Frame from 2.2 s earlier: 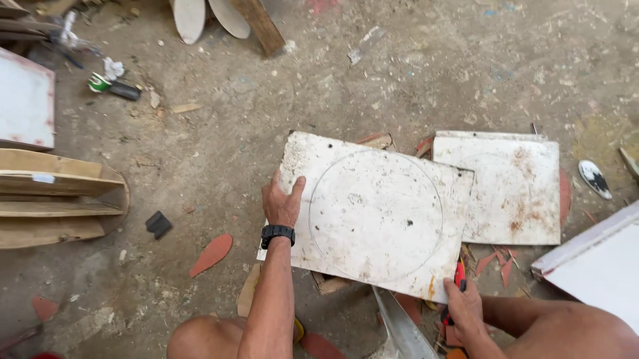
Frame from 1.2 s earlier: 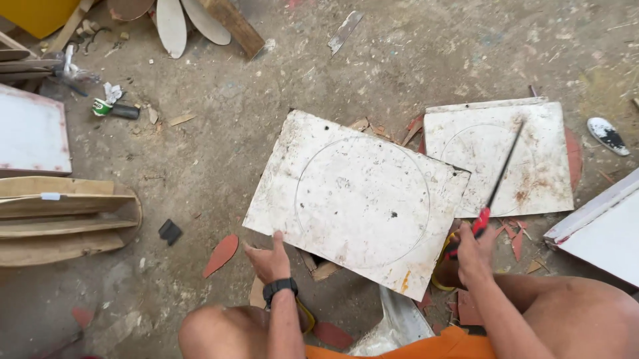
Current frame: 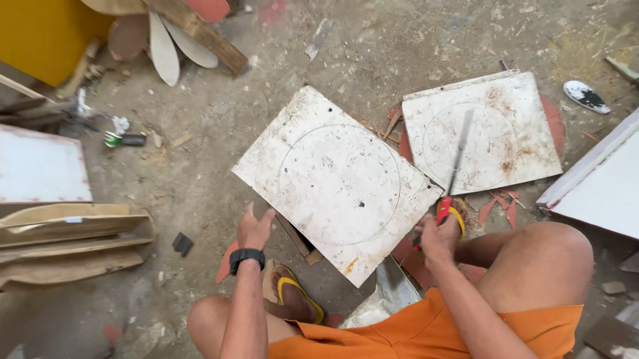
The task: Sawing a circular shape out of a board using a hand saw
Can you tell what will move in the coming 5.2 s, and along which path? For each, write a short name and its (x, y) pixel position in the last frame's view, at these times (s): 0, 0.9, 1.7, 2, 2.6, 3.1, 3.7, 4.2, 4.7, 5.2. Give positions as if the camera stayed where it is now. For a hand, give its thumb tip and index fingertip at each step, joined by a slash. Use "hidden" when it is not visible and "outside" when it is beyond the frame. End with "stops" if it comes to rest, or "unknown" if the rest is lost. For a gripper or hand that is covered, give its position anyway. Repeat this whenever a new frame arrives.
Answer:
white board with a large drawn circle: (336, 183) (336, 183) (336, 183) (336, 183) (328, 176) stops
hand saw with red and black handle: (450, 187) (469, 171) (451, 185) (447, 185) (414, 165) (410, 163) (391, 147) (417, 166) (400, 154) (420, 166)
left hand: (273, 210)/(252, 204) (208, 178)/(179, 150) (334, 123)/(327, 118) (353, 125)/(352, 118) (379, 181)/(360, 136) (359, 170)/(362, 141) (375, 188)/(360, 141) (376, 188)/(359, 140) (356, 171)/(362, 143) (367, 182)/(361, 141)
right hand: (428, 216)/(436, 217) (467, 207)/(470, 195) (463, 226)/(466, 208) (466, 226)/(466, 201) (435, 198)/(434, 175) (436, 195)/(431, 172) (409, 168)/(407, 153) (439, 196)/(438, 173) (423, 177)/(420, 160) (449, 195)/(445, 174)

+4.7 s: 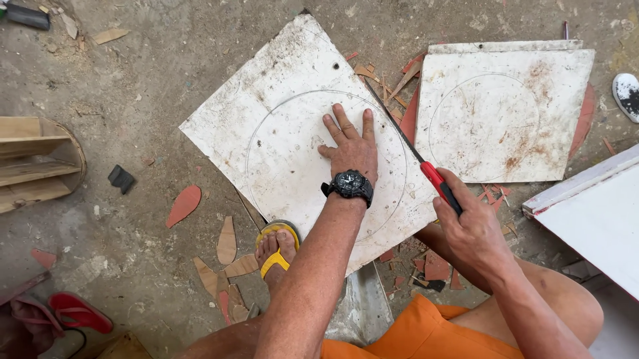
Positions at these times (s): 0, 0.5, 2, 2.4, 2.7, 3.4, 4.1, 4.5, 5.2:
hand saw with red and black handle: (416, 156) (437, 178) (430, 174) (405, 144) (425, 178) (426, 172) (434, 185) (410, 143) (417, 156)
left hand: (350, 150)/(366, 112) (360, 164)/(365, 109) (346, 147)/(365, 110) (364, 177)/(361, 111) (358, 168)/(359, 111) (369, 177)/(363, 109) stops
right hand: (439, 201)/(439, 169) (463, 231)/(464, 197) (454, 219)/(451, 191) (426, 183)/(422, 158) (447, 223)/(448, 193) (438, 220)/(440, 181) (457, 235)/(455, 203) (426, 185)/(427, 151) (434, 200)/(432, 170)

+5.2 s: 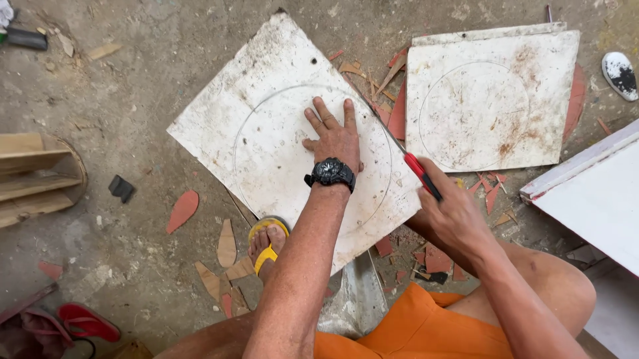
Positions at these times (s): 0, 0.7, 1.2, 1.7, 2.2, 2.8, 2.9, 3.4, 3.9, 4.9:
hand saw with red and black handle: (401, 148) (415, 166) (395, 141) (388, 129) (404, 149) (415, 164) (396, 139) (417, 167) (417, 169) (394, 138)
right hand: (421, 190)/(418, 160) (437, 211)/(433, 177) (415, 178)/(408, 149) (405, 170)/(404, 136) (424, 189)/(420, 158) (437, 206)/(433, 174) (416, 181)/(415, 148) (441, 210)/(437, 177) (440, 211)/(437, 179) (411, 180)/(408, 145)

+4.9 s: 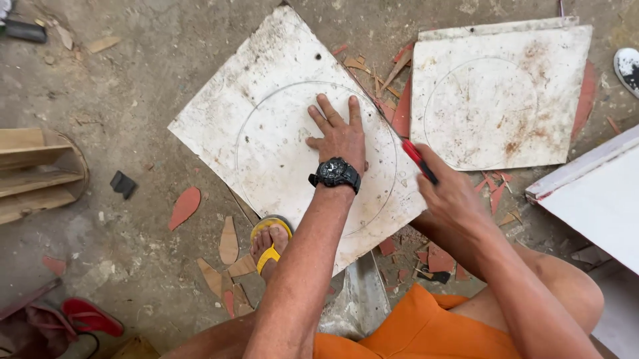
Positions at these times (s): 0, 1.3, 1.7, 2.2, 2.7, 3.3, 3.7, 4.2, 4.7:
white board with a large drawn circle: (299, 145) (300, 145) (299, 143) (301, 146) (305, 149) (306, 154) (308, 156) (309, 151) (307, 146)
hand saw with red and black handle: (400, 138) (396, 133) (426, 172) (403, 140) (387, 121) (394, 126) (440, 166) (434, 152) (427, 132)
left hand: (364, 170)/(351, 101) (365, 168)/(351, 98) (362, 165)/(350, 98) (363, 168)/(351, 99) (358, 164)/(351, 100) (339, 134)/(353, 96) (362, 166)/(352, 98) (313, 141)/(320, 69) (322, 154)/(334, 101)
right hand: (417, 180)/(415, 145) (416, 172)/(412, 142) (449, 221)/(445, 184) (422, 182)/(417, 145) (402, 162)/(399, 125) (411, 161)/(411, 129) (457, 215)/(465, 179) (448, 194)/(452, 160) (435, 179)/(444, 138)

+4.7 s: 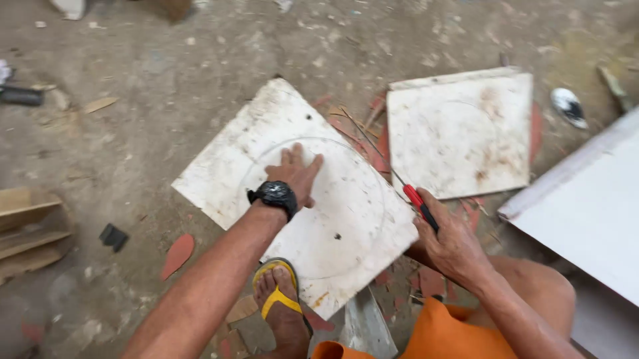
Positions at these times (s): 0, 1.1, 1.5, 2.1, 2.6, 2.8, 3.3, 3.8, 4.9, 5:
white board with a large drawn circle: (298, 197) (299, 216) (299, 216) (299, 216) (299, 216) (299, 216) (299, 216) (284, 203) stops
hand saw with red and black handle: (402, 182) (444, 243) (406, 171) (396, 210) (390, 212) (418, 231) (405, 251) (394, 248) (370, 206) (374, 222)
left hand: (312, 204)/(319, 156) (241, 252)/(208, 231) (237, 307)/(227, 302) outside/(172, 351) (177, 323)/(166, 308) (188, 322)/(179, 308) (319, 230)/(320, 171) (330, 234)/(333, 174) stops
right hand: (414, 224)/(417, 186) (448, 288)/(459, 263) (406, 201)/(416, 183) (394, 241)/(403, 220) (390, 239)/(395, 219) (416, 268)/(423, 244) (413, 293)/(418, 258) (406, 297)/(408, 263) (377, 243)/(379, 212) (385, 255)/(387, 223)

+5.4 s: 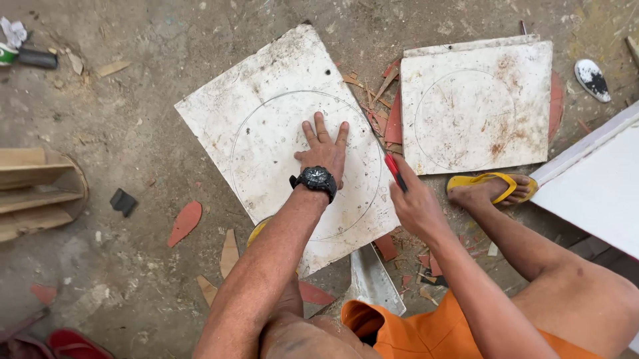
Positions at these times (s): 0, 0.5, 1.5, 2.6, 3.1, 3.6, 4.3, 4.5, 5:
hand saw with red and black handle: (385, 152) (398, 176) (405, 191) (386, 155) (392, 168) (413, 209) (406, 198) (387, 152) (406, 181)
left hand: (336, 187)/(344, 124) (337, 187)/(344, 123) (338, 187)/(344, 122) (335, 183)/(345, 123) (336, 184)/(345, 124) (334, 183)/(345, 122) (319, 159)/(347, 123) (335, 158)/(347, 121) (336, 155)/(348, 121)
right hand: (393, 185)/(391, 155) (406, 211)/(408, 181) (413, 229)/(413, 197) (392, 190)/(392, 159) (398, 204)/(398, 171) (423, 251)/(423, 216) (418, 233)/(418, 203) (397, 181)/(398, 151) (413, 212)/(415, 180)

